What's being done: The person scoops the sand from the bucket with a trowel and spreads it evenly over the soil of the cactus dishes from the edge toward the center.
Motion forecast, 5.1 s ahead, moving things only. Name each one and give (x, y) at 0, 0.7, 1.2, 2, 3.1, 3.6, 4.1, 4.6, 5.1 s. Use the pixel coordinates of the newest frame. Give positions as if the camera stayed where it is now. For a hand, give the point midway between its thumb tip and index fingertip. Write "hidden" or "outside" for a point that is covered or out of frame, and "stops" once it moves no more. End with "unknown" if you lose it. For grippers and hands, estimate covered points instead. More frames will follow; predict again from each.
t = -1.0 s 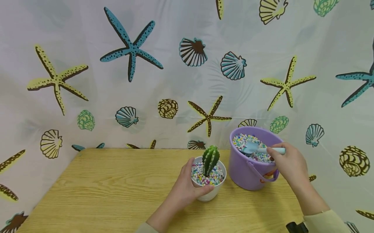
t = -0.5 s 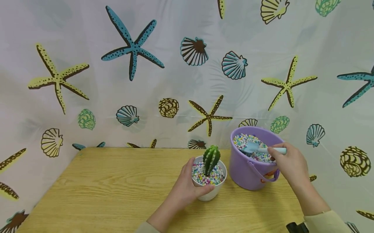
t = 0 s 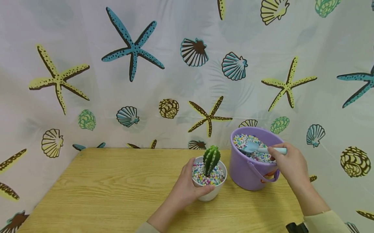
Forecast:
light blue trowel: (262, 150) (265, 148) (270, 149) (272, 152) (264, 157) (257, 159) (248, 159) (244, 162) (239, 166)
white pot with cactus: (209, 177) (209, 176) (208, 179) hidden (205, 177) (201, 175) stops
right hand: (252, 145) (255, 145) (261, 147) (264, 150) (257, 154) (252, 156) (244, 155) (239, 158) (235, 163)

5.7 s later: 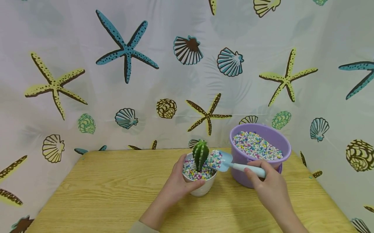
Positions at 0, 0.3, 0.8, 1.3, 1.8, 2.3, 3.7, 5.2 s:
white pot with cactus: (199, 172) (200, 171) (200, 171) (199, 171) (200, 171) (199, 171) (203, 172) (207, 174)

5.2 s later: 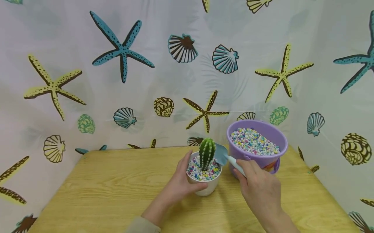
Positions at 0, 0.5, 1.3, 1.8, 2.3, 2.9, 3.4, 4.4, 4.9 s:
light blue trowel: (228, 159) (229, 158) (234, 155) (239, 150) (246, 144) (255, 141) (262, 141) (269, 144) (268, 145)
right hand: (221, 161) (221, 162) (229, 159) (234, 154) (242, 149) (250, 145) (256, 144) (262, 144) (261, 145)

